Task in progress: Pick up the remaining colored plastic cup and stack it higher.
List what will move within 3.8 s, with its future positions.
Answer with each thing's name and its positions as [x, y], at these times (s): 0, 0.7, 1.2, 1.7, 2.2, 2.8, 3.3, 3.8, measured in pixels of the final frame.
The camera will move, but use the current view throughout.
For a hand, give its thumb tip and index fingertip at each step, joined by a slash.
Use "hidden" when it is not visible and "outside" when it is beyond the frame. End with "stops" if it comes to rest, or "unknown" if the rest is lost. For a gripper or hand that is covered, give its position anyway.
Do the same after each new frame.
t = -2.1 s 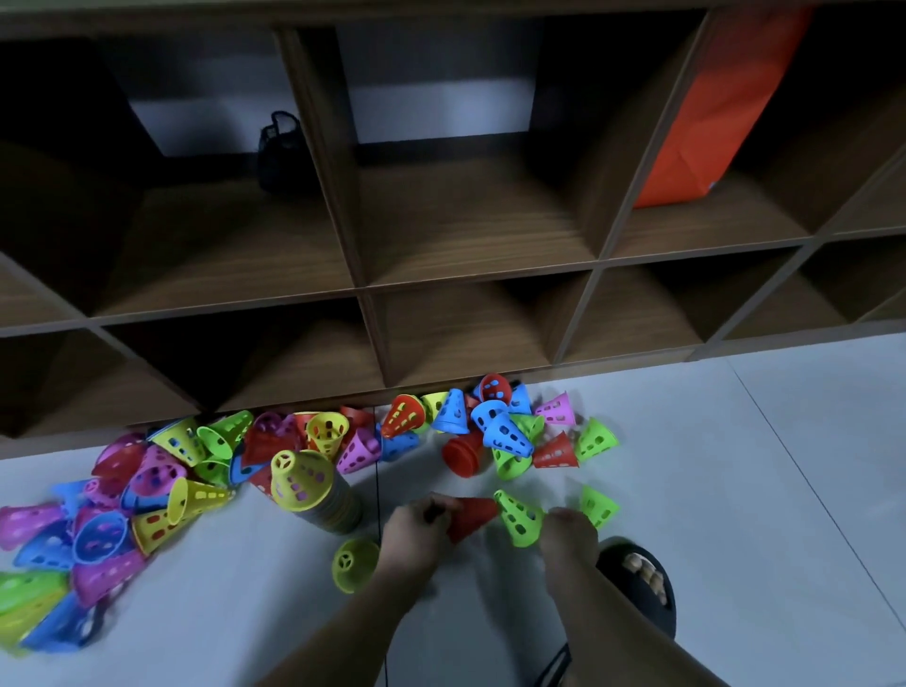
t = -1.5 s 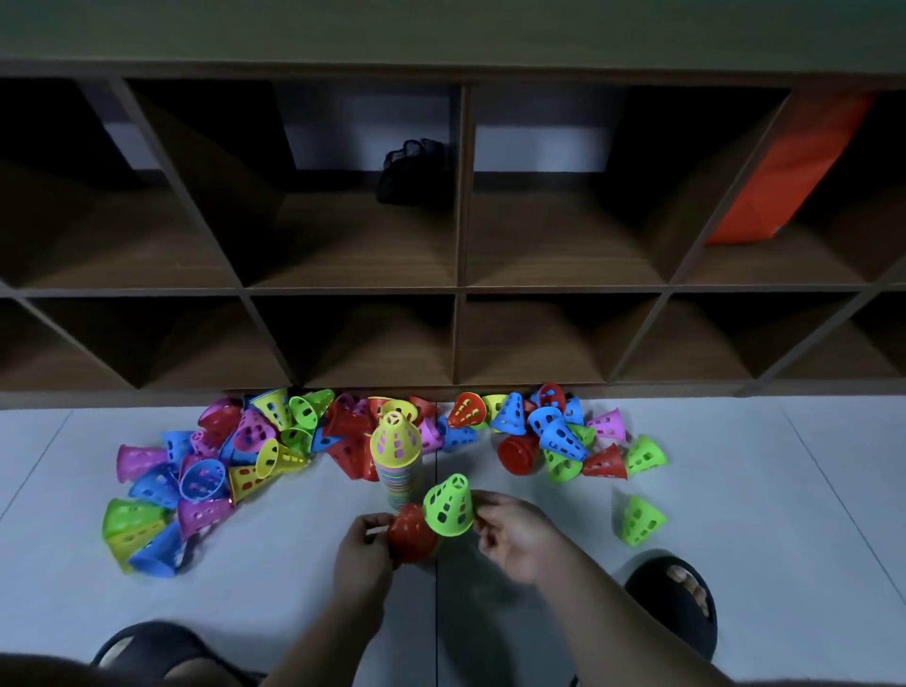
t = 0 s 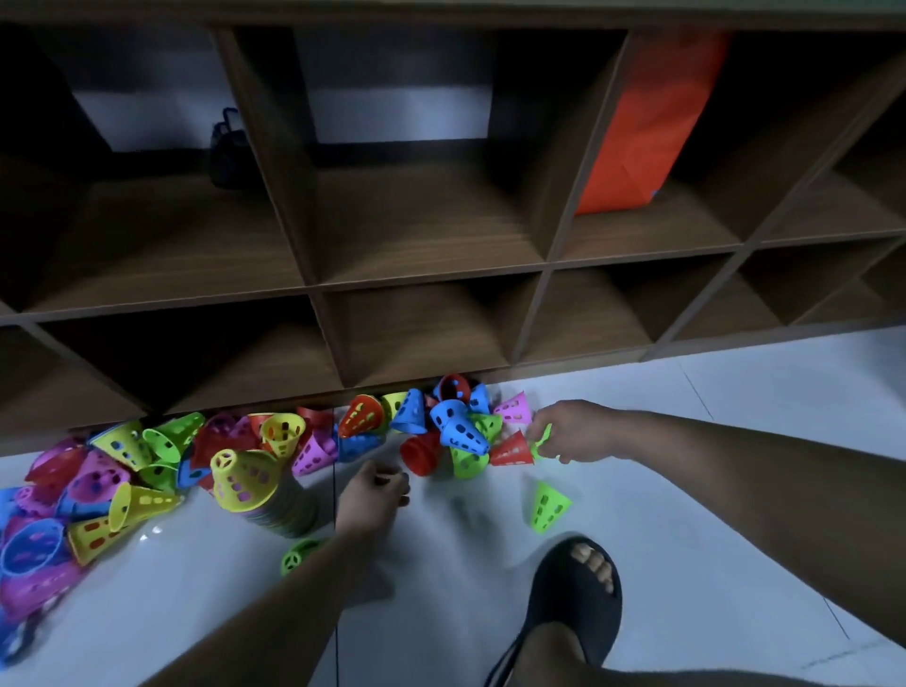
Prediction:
green perforated cup: [548, 506] [516, 492] [454, 487] [464, 475] [366, 509] [302, 552] [284, 568] [284, 568]
nested red perforated cups: [420, 453] [420, 453] [431, 457] [424, 469] [328, 570] [276, 571] [320, 562] [320, 562]
left hand: [404, 475]/[401, 476] [430, 437]/[424, 449] [435, 436]/[425, 451] [401, 482]/[406, 488] [296, 586]/[298, 598] [263, 580]/[276, 580] [335, 605]/[345, 617] [392, 496]/[387, 481]
right hand: [544, 449]/[537, 449] [532, 487]/[525, 478] [470, 475]/[475, 474] [482, 462]/[480, 466] [391, 492]/[384, 490] [331, 533]/[328, 539] [375, 509]/[371, 512] [440, 472]/[440, 448]

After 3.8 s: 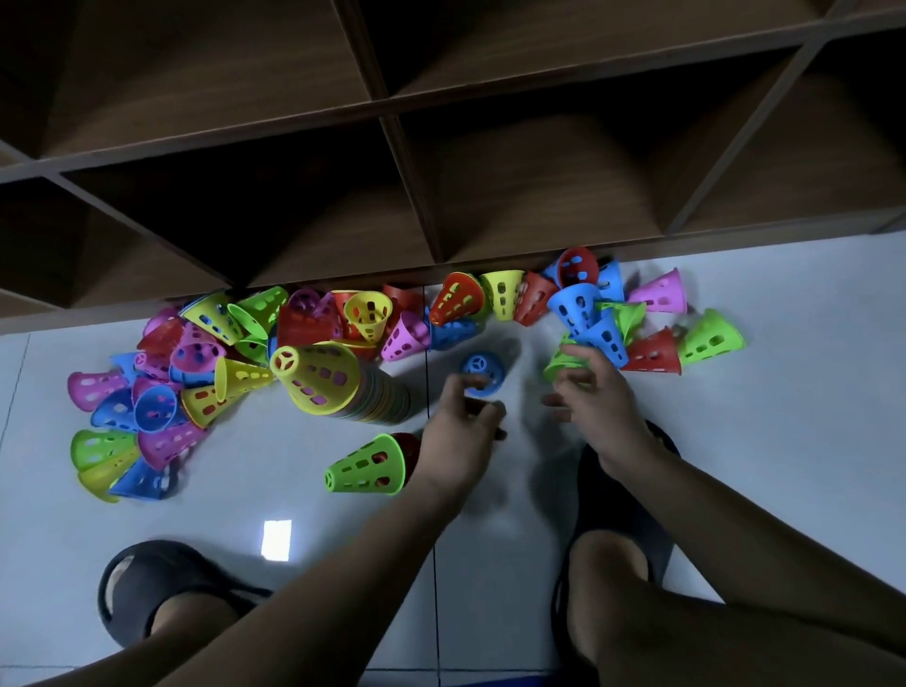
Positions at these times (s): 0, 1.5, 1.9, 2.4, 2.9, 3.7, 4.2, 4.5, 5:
blue perforated cup: [481, 373] [263, 491] [351, 477] hidden hidden hidden hidden hidden hidden
green perforated cup: [565, 363] [470, 415] [421, 431] [396, 466] stops
nested blue perforated cups: [589, 322] [589, 322] [589, 322] [589, 322] [589, 322] [581, 418] [561, 432] [439, 446] [365, 459]
red perforated cup: [654, 353] [654, 353] [654, 353] [654, 353] [654, 353] [648, 355] [611, 390] [505, 416] [427, 429]
left hand: [495, 403]/[488, 385] [221, 509]/[232, 483] [321, 492]/[331, 466] [360, 536]/[363, 533] [478, 505]/[479, 501] [604, 439]/[556, 399] [580, 464]/[539, 429] [463, 489]/[419, 430] [399, 495]/[351, 444]
right hand: [555, 376]/[557, 348] [492, 427]/[482, 414] [443, 429]/[437, 426] [418, 449]/[419, 461] [553, 396]/[548, 398] [663, 362]/[679, 350] [643, 379]/[635, 388] [534, 397]/[530, 402] [449, 402]/[448, 410]

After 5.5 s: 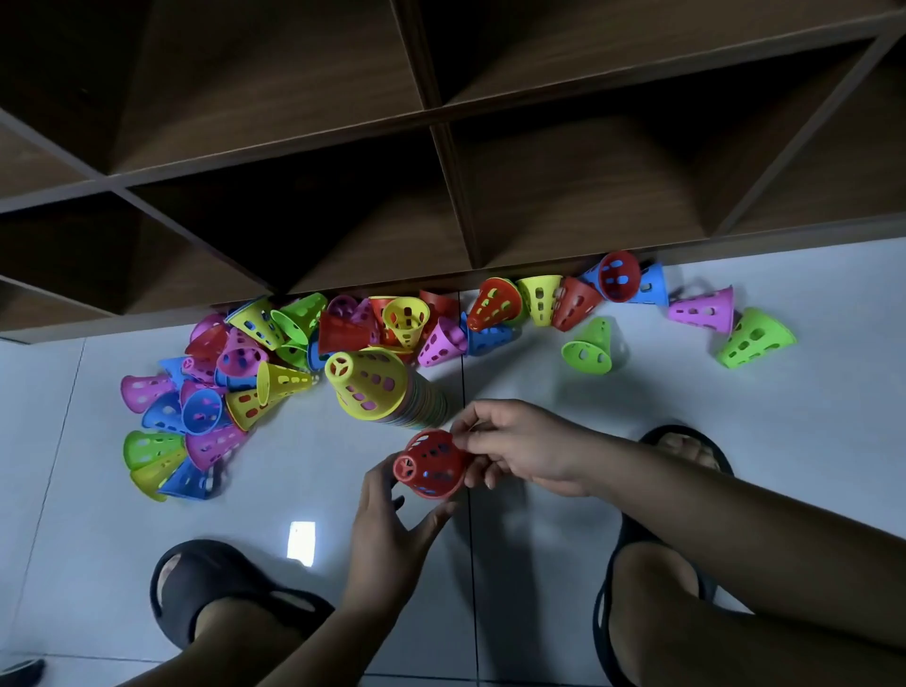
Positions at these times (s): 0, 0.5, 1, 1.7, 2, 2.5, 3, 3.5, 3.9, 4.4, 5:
green perforated cup: [755, 339] [755, 339] [746, 342] [683, 390] [589, 398] [444, 461] [446, 475] [449, 474] hidden hidden hidden
green perforated cup: [589, 348] [589, 348] [589, 348] [633, 380] [546, 431] [372, 466] [375, 459] [404, 465] [420, 474] [450, 469] [450, 469]
pink perforated cup: [704, 310] [704, 310] [704, 310] [704, 310] [704, 310] [704, 310] [704, 310] [704, 310] [704, 310] [704, 310] [629, 322]
left hand: [456, 506]/[412, 461] [520, 513]/[505, 511] [627, 408]/[619, 383] [601, 404]/[594, 383] [498, 435]/[486, 425] [363, 509]/[336, 511] [372, 495]/[349, 507] [387, 501]/[379, 494] [419, 524]/[413, 518] [524, 468]/[522, 470] [505, 331]/[477, 297]
right hand: [461, 440]/[456, 441] [544, 418]/[537, 417] [766, 361]/[757, 342] [727, 363]/[729, 363] [626, 373]/[622, 369] [459, 436]/[447, 438] [447, 448]/[454, 456] [469, 450]/[459, 452] [473, 443]/[475, 445] [542, 380]/[537, 380] [624, 339]/[631, 315]

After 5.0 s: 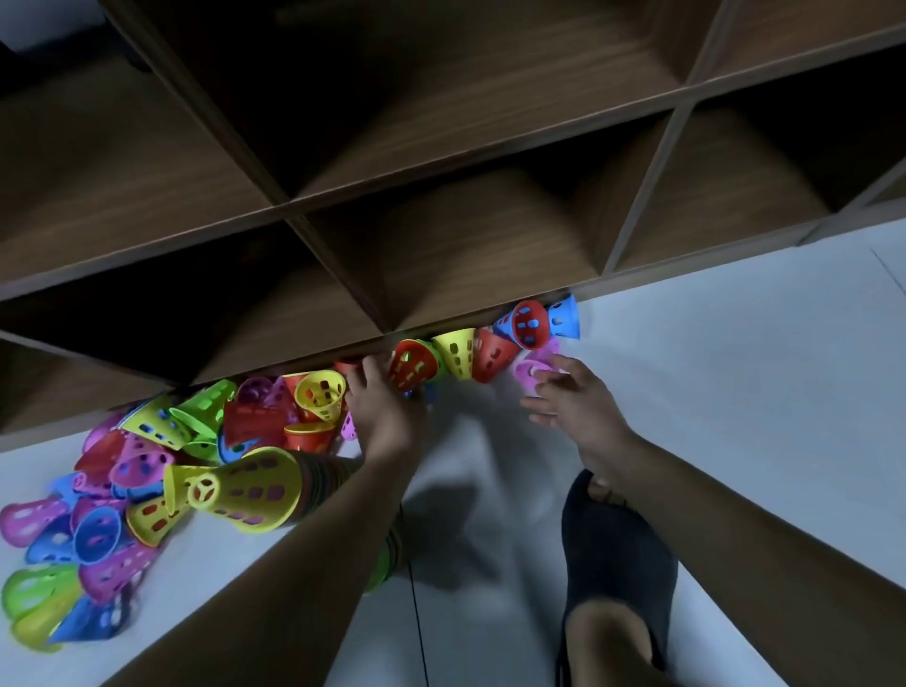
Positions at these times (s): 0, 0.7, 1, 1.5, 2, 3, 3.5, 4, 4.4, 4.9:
pink perforated cup: [535, 371] [526, 407] [531, 420] [522, 425] [374, 546] [338, 581] stops
nested red and yellow cups: [412, 364] [464, 393] [474, 401] [469, 478] [324, 579] hidden hidden hidden hidden hidden
blue perforated cup: [429, 395] [429, 395] [429, 395] [429, 395] [429, 395] [405, 445] [451, 440] [498, 435] [502, 420] [423, 478]
pink perforated cup: [350, 426] [350, 426] [350, 426] [350, 426] [350, 426] [350, 426] [350, 426] [375, 426] [433, 459] [322, 590]
left hand: [422, 393]/[389, 363] [449, 402]/[414, 374] [460, 382]/[453, 378] [423, 467]/[433, 462] [281, 581]/[308, 577] [391, 607]/[408, 623] [421, 471]/[415, 471] [412, 426]/[410, 418] [405, 456]/[410, 442] [280, 571]/[313, 578]
right hand: [536, 386]/[541, 360] [550, 405]/[550, 403] [560, 420]/[558, 417] [556, 441]/[541, 426] [401, 528]/[384, 525] [417, 451]/[385, 441] [488, 439]/[456, 430] [503, 426]/[491, 416] [528, 397]/[522, 407] [428, 467]/[419, 478]

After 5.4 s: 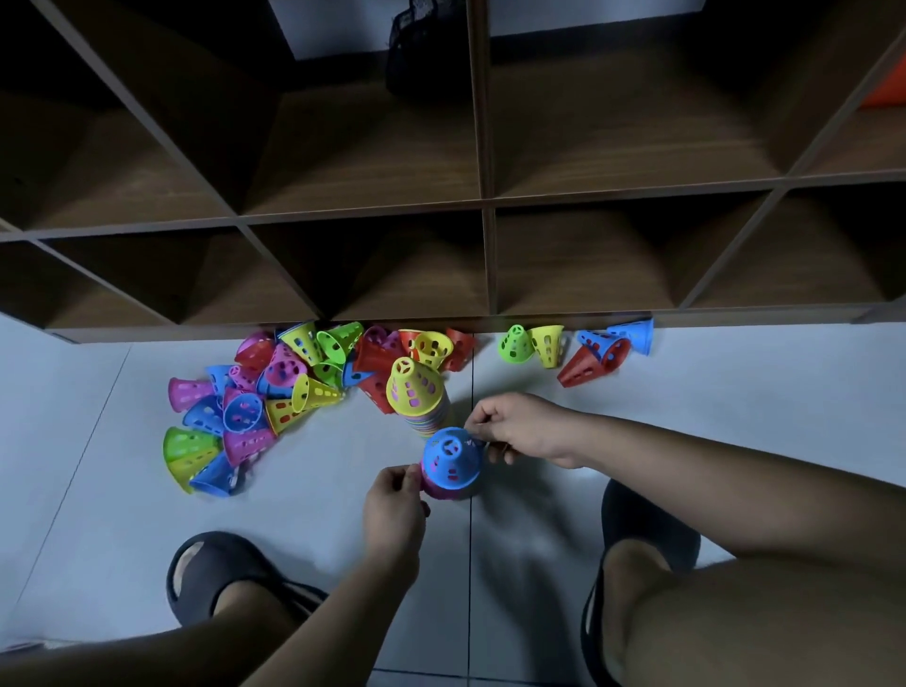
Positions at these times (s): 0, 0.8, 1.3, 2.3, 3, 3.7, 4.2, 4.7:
blue perforated cup: [452, 458] [461, 475] [461, 475] [461, 475] [461, 475] hidden hidden hidden
green perforated cup: [515, 343] [515, 343] [520, 341] [546, 390] [471, 439] [472, 485] hidden hidden
red perforated cup: [580, 367] [580, 367] [587, 365] [588, 396] [508, 393] [454, 459] [451, 465] [448, 470]
left hand: [414, 469]/[424, 482] [520, 491]/[529, 504] [544, 364]/[548, 360] [535, 375]/[544, 359] [443, 457]/[443, 436] [441, 476]/[436, 442] [529, 377]/[535, 360] [546, 350]/[553, 328]
right hand: [473, 428]/[472, 436] [562, 393]/[556, 393] [608, 375]/[596, 364] [622, 393]/[622, 383] [531, 377]/[519, 372] [479, 438]/[477, 438] [550, 408]/[538, 407] [596, 381]/[582, 346]

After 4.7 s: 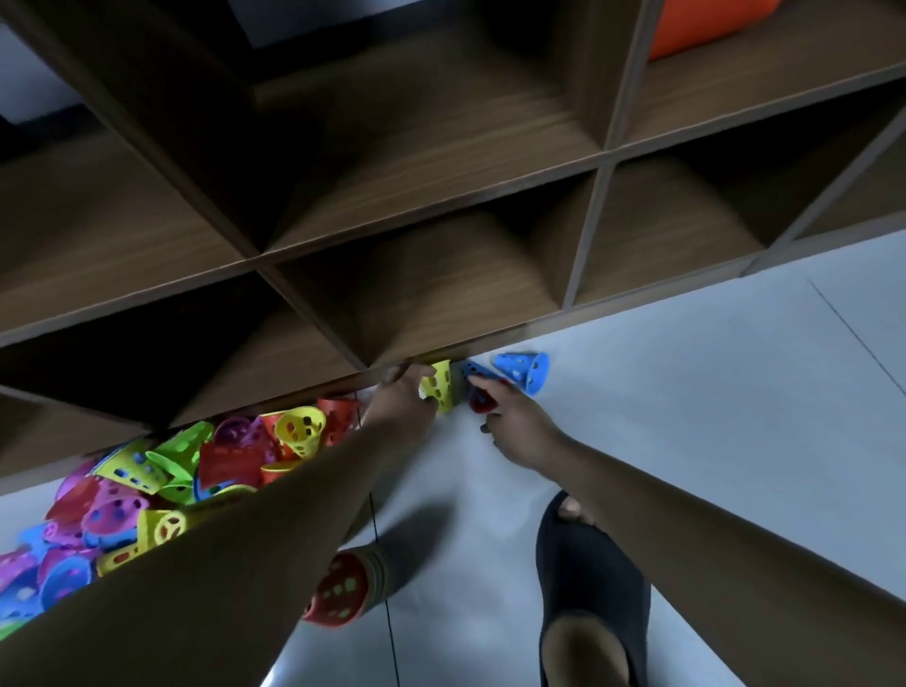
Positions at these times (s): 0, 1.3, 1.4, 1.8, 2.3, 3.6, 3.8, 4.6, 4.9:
yellow perforated cup: [437, 384] [337, 601] [317, 609] [289, 613] hidden hidden hidden hidden hidden
nested blue and red cups: [480, 385] [356, 529] [315, 589] [265, 640] [269, 664] [269, 664] [269, 664] hidden hidden
blue perforated cup: [524, 370] [524, 370] [524, 370] [524, 370] [524, 370] [365, 523] [314, 560] [259, 641] outside
left hand: [428, 397]/[433, 368] [284, 618]/[289, 614] [277, 622]/[280, 613] [266, 625]/[264, 605] [362, 641]/[366, 657] [381, 521]/[355, 494] [335, 563]/[301, 535] [293, 660]/[278, 610] outside
right hand: [492, 420]/[468, 382] [419, 506]/[395, 486] [397, 530]/[373, 513] [359, 545]/[354, 534] [431, 468]/[422, 465] [408, 501]/[390, 490] [379, 533]/[359, 521] [347, 542]/[334, 552] [192, 599]/[167, 619]

